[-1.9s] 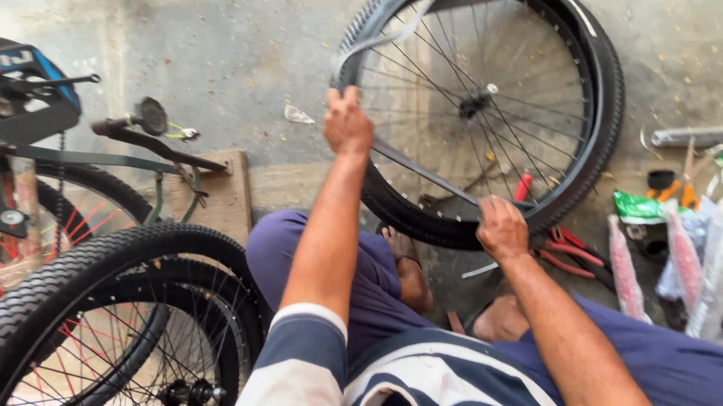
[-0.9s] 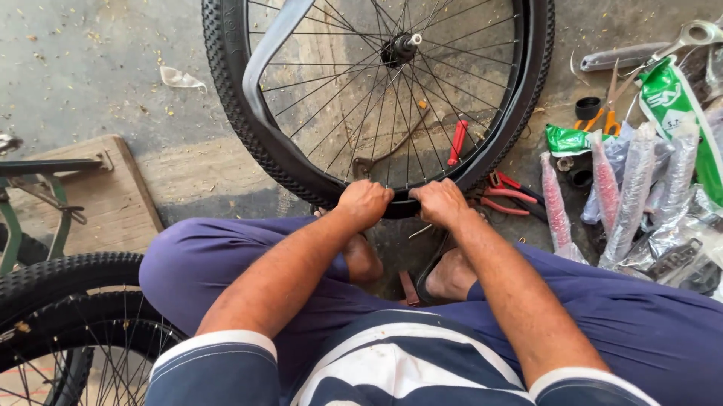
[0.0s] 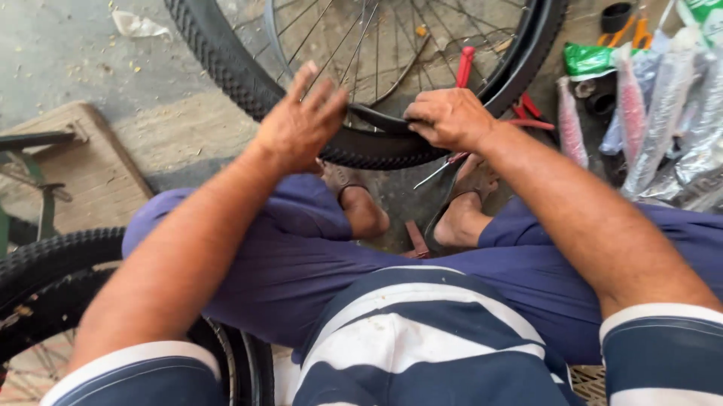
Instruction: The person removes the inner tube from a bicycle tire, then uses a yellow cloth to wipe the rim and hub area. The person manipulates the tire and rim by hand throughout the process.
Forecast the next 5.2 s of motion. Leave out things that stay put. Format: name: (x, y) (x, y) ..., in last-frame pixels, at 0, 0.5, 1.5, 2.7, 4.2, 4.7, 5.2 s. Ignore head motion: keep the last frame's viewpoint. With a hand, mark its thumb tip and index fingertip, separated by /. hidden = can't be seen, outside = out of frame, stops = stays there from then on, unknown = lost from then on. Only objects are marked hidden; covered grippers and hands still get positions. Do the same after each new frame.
bicycle wheel with black knobby tire: (378, 17) outside outside outside outside outside outside
gray rubber inner tube: (367, 115) (286, 47) outside hidden hidden outside outside
left hand: (326, 148)/(338, 109) (332, 158)/(347, 136) (313, 122)/(295, 85) unknown
right hand: (412, 129)/(411, 118) (403, 158)/(405, 147) (411, 160)/(412, 142) outside (445, 95)/outside (394, 126)/(352, 38) (329, 94)/(333, 61)

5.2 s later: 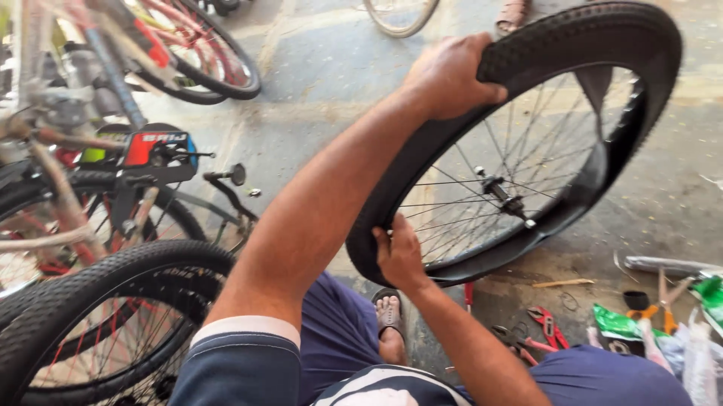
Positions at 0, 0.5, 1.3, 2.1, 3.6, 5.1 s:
bicycle wheel with black knobby tire: (504, 192) (521, 197) (542, 203) (544, 193) (561, 193) (549, 195)
gray rubber inner tube: (594, 158) (591, 202) (613, 234) (545, 243) (617, 226) (528, 243)
left hand: (500, 95)/(483, 53) (556, 101)/(521, 59) (452, 176)/(445, 132) (497, 165)/(501, 94) (446, 181)/(447, 112) (448, 187)/(434, 135)
right hand: (379, 226)/(387, 216) (414, 206)/(419, 188) (419, 213)/(409, 195) (418, 185)/(418, 177) (409, 210)/(417, 189) (435, 208)/(437, 195)

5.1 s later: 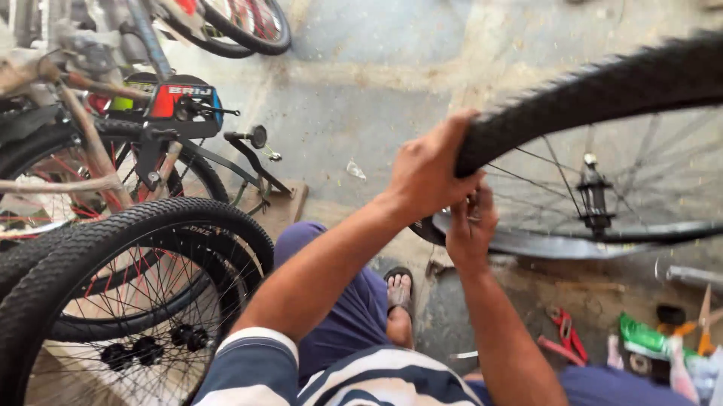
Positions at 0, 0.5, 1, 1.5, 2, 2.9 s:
bicycle wheel with black knobby tire: (594, 194) (612, 206) (578, 204) (586, 195) (597, 193) (610, 187)
gray rubber inner tube: (559, 245) (555, 246) (501, 234) (518, 228) (517, 224) (526, 227)
left hand: (477, 173)/(469, 113) (528, 180)/(551, 95) (509, 156)/(504, 94) (495, 134)/(522, 71) (508, 125)/(534, 61) (517, 131)/(541, 63)
right hand: (459, 193)/(464, 180) (470, 187)/(475, 177) (438, 207)/(471, 190) (415, 205)/(413, 180) (422, 227)/(435, 191) (466, 172)/(474, 147)

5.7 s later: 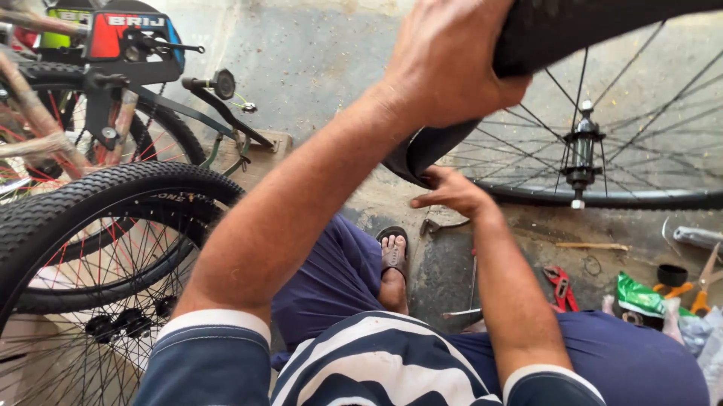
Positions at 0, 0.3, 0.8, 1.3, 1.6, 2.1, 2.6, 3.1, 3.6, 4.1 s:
bicycle wheel with black knobby tire: (582, 151) (586, 149) (591, 149) (598, 152) (609, 154) (604, 149) (629, 134) (630, 140) (623, 167) (607, 146)
left hand: (516, 70)/outside (513, 68)/outside (499, 69)/outside (503, 52)/outside (515, 60)/outside (536, 63)/outside (515, 71)/outside (607, 17)/outside (517, 108)/(510, 4) unknown
right hand: (411, 204)/(416, 170) (411, 193)/(406, 148) (395, 194)/(390, 139) (439, 175)/(429, 92) (444, 163)/(431, 92) (473, 115)/(465, 96) (437, 96)/(427, 78) (443, 91)/(447, 90) (558, 93)/(583, 54) (436, 168)/(441, 157)

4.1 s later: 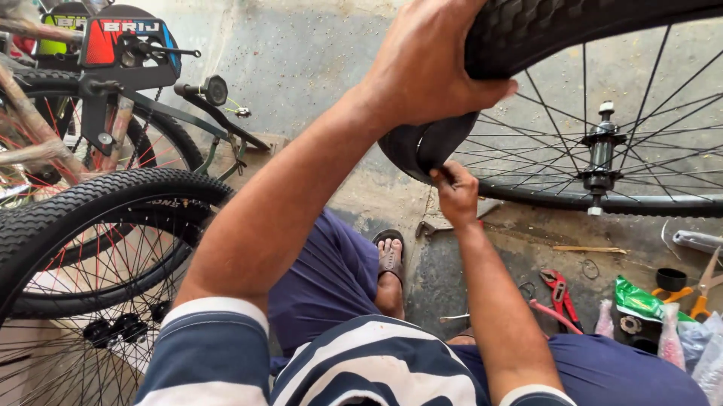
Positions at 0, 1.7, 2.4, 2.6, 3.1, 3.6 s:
bicycle wheel with black knobby tire: (601, 153) (587, 174) (590, 167) (585, 168) (597, 168) (611, 166)
right hand: (429, 174)/(435, 163) (430, 203)/(413, 146) (414, 212)/(420, 183) (415, 202)/(411, 172) (423, 200)/(403, 163) (436, 144)/(430, 129)

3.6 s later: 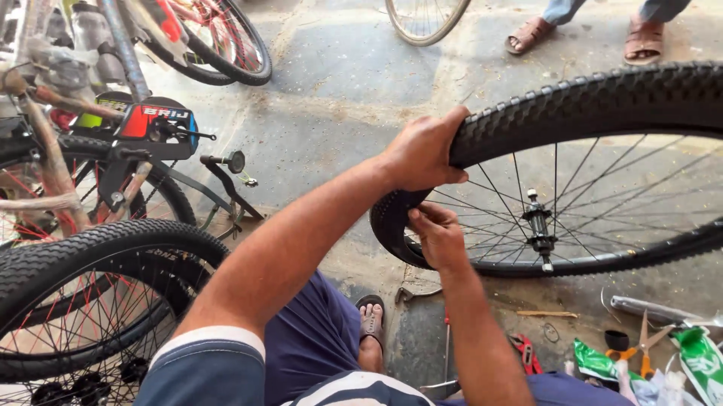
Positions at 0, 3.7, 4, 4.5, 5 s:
bicycle wheel with black knobby tire: (539, 223) (407, 217) (414, 209) (474, 214) (488, 220)
metal tire lever with reddish handle: (443, 385) (443, 385) (444, 363) (382, 270) (401, 202)
left hand: (463, 178)/(462, 127) (364, 186)/(364, 177) (360, 182)/(358, 154) (396, 181)/(395, 133) (401, 186)/(403, 136)
right hand: (414, 210)/(410, 199) (401, 391)/(404, 390) (395, 373)/(398, 374) (378, 280)/(374, 282) (401, 210)/(400, 201)

